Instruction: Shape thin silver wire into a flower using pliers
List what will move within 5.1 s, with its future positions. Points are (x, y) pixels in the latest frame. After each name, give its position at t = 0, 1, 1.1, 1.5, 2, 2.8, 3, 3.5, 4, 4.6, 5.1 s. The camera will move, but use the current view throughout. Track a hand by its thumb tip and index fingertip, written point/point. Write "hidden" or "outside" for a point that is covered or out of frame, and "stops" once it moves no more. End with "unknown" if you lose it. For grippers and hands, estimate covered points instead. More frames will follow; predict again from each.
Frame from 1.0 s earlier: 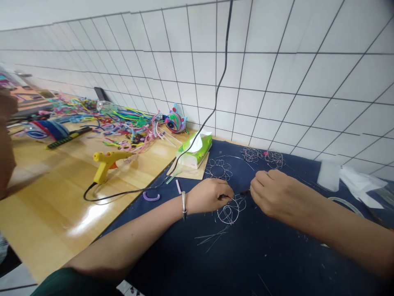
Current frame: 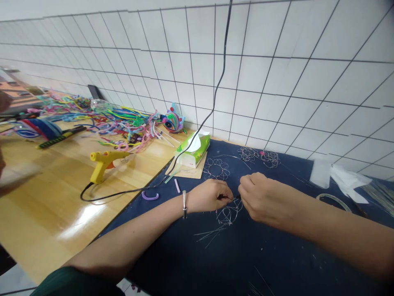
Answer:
yellow-handled pliers: hidden hidden hidden (242, 194) (264, 186) (257, 194) (263, 190) (255, 196) (253, 199) stops
left hand: (227, 198)/(232, 202) (232, 203)/(235, 205) (232, 203)/(235, 204) (233, 202)/(235, 203) (234, 197)/(235, 197) (235, 198)/(237, 198) (234, 193)/(235, 194) (230, 193)/(234, 196) stops
right hand: (255, 202)/(265, 206) (254, 201)/(265, 205) (255, 200)/(266, 206) (258, 199)/(263, 202) (265, 194)/(263, 186) (259, 199)/(256, 194) (264, 196)/(263, 189) (260, 201)/(258, 196) (260, 203)/(258, 196) stops

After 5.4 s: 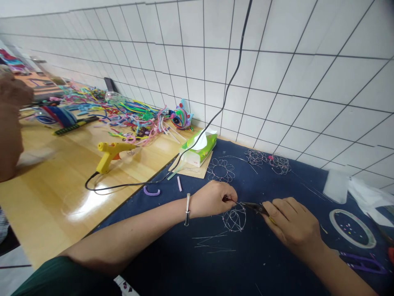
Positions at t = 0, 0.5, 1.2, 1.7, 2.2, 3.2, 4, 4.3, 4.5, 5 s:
yellow-handled pliers: (260, 208) (260, 208) (261, 207) (261, 208) (262, 210) (263, 209) (266, 213) (263, 211) stops
right hand: (268, 214)/(265, 205) (268, 214)/(265, 206) (269, 214)/(267, 205) (270, 215)/(267, 205) (269, 215)/(267, 206) (271, 216)/(269, 206) (276, 216)/(270, 210) (271, 215)/(269, 207) stops

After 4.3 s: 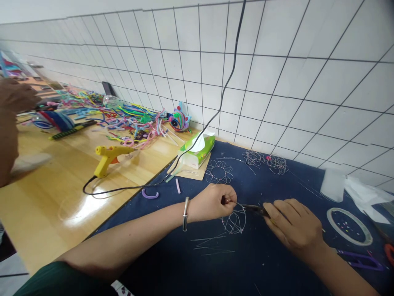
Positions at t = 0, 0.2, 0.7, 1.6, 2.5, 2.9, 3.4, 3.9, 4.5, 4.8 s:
left hand: (229, 203)/(231, 205) (229, 202)/(232, 205) (231, 204)/(233, 207) (232, 205)/(232, 206) (231, 205)/(233, 206) (230, 204)/(234, 207) (235, 206)/(234, 208) (230, 206)/(233, 207) (234, 200)/(240, 205) (233, 199)/(241, 201)

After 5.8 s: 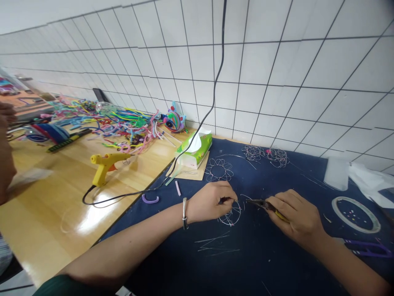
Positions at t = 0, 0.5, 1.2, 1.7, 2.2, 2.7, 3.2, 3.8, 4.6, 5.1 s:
yellow-handled pliers: (265, 205) (265, 207) (264, 211) (264, 212) (262, 213) (265, 208) (264, 208) (265, 207) (266, 210) (272, 200)
silver wire flower with round frame: (229, 212) (230, 212) (234, 213) (237, 210) (234, 210) (236, 211) stops
left hand: (229, 200)/(239, 203) (229, 198)/(233, 204) (234, 204)/(235, 204) (236, 203)/(244, 203) (233, 207)/(238, 208) (239, 207)/(242, 203) (237, 204)/(240, 204) stops
right hand: (271, 209)/(267, 203) (271, 211)/(268, 206) (271, 216)/(266, 208) (271, 216)/(266, 209) (269, 217)/(265, 210) (270, 212)/(266, 207) (269, 212)/(265, 207) (267, 213)/(264, 211) (265, 215)/(264, 218) (272, 208)/(269, 200)

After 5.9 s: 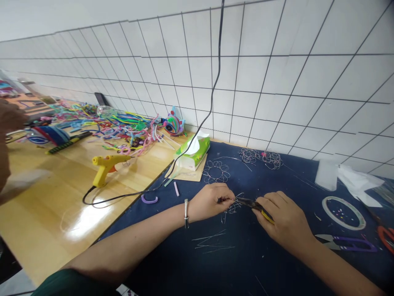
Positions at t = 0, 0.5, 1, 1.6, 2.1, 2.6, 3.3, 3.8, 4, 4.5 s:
silver wire flower with round frame: (232, 207) (231, 211) (231, 212) (230, 215) (229, 217) (227, 215) stops

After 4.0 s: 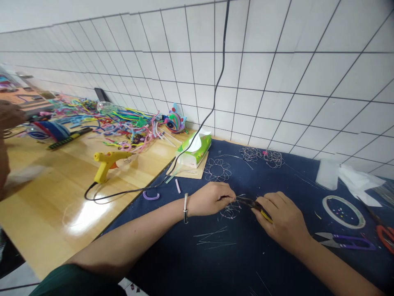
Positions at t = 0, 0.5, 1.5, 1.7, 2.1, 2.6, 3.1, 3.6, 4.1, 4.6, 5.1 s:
silver wire flower with round frame: (231, 210) (231, 211) (232, 207) (231, 209) (230, 211) (229, 210) (230, 210) (232, 207) (234, 203) (235, 201) (236, 200)

